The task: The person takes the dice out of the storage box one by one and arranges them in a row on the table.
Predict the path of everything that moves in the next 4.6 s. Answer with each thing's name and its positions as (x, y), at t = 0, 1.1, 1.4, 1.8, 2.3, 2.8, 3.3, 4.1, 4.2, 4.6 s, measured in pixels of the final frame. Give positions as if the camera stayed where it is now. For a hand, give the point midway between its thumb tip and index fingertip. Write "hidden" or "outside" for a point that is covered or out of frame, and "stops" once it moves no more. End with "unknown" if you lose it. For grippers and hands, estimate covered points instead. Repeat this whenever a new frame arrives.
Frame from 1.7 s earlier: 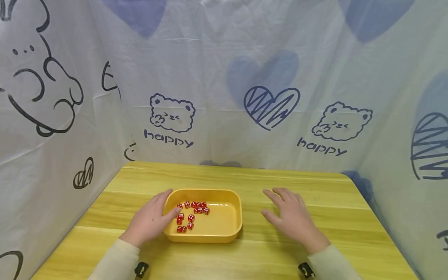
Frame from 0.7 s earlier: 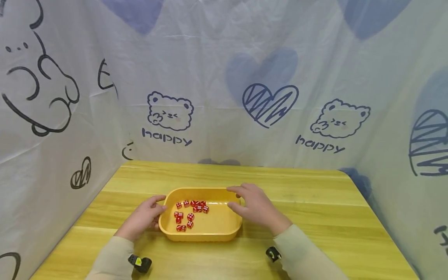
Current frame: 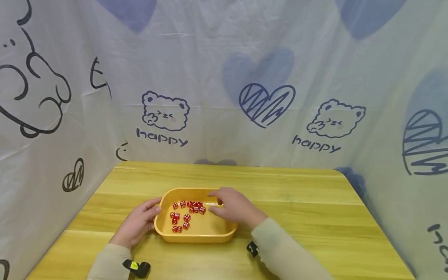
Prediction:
red die with white pips: (202, 210) (202, 210) (202, 210) (202, 212) (201, 215) (201, 214) (200, 213) (211, 201) (214, 200) (228, 197)
right hand: (207, 199) (202, 206) (202, 207) (201, 210) (201, 212) (200, 212) (199, 210) (210, 200) (212, 198) (225, 195)

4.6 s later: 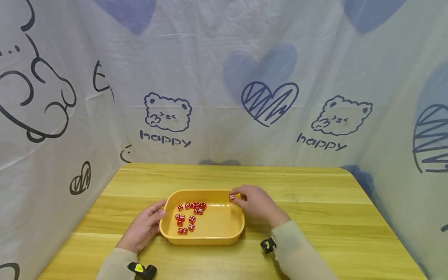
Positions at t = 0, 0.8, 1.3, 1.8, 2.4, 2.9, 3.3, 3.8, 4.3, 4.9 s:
red die with white pips: (232, 198) (252, 202) (255, 208) stops
right hand: (229, 196) (249, 199) (250, 205) (250, 207) (250, 205) (250, 203) (248, 200) (242, 197) (231, 198) (215, 201)

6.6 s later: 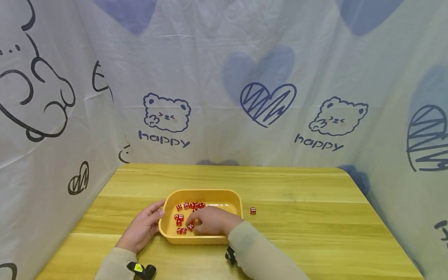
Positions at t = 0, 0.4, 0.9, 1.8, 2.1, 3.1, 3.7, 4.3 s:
red die with white pips: (190, 227) (191, 229) (192, 228) (194, 220) (198, 214) (224, 202) (246, 201) (258, 204)
right hand: (190, 224) (192, 226) (193, 226) (193, 216) (198, 211) (222, 199) (242, 198) (254, 201)

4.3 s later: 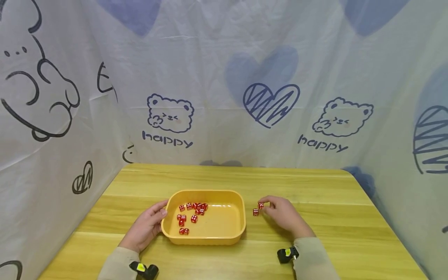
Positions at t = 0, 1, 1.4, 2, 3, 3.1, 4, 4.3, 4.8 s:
right hand: (257, 202) (258, 208) (257, 208) (256, 207) (252, 201) (251, 200) (230, 201) (222, 201) (213, 202)

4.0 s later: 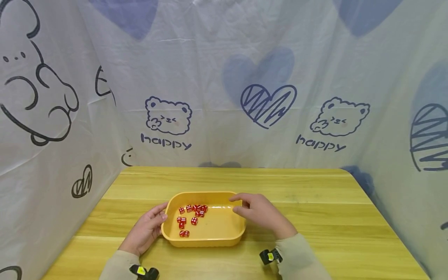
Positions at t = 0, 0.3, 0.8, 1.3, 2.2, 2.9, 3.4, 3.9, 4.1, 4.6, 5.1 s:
red die with white pips: (195, 221) (195, 221) (195, 221) (195, 221) (195, 221) (196, 228) (195, 227) (196, 222) (197, 220) (204, 212) (223, 205)
right hand: (229, 202) (221, 202) (213, 203) (205, 205) (195, 218) (197, 225) (196, 224) (196, 220) (196, 217) (203, 209) (221, 202)

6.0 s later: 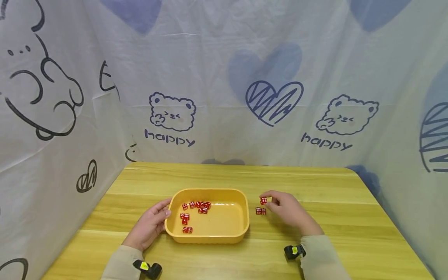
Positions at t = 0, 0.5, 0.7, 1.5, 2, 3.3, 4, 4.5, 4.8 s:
red die with white pips: (263, 201) (269, 204) (269, 205) (269, 210) (269, 210) (268, 209) (268, 209) hidden hidden
right hand: (259, 197) (264, 200) (264, 202) (264, 206) (263, 206) (261, 207) (259, 202) (246, 197) (233, 194)

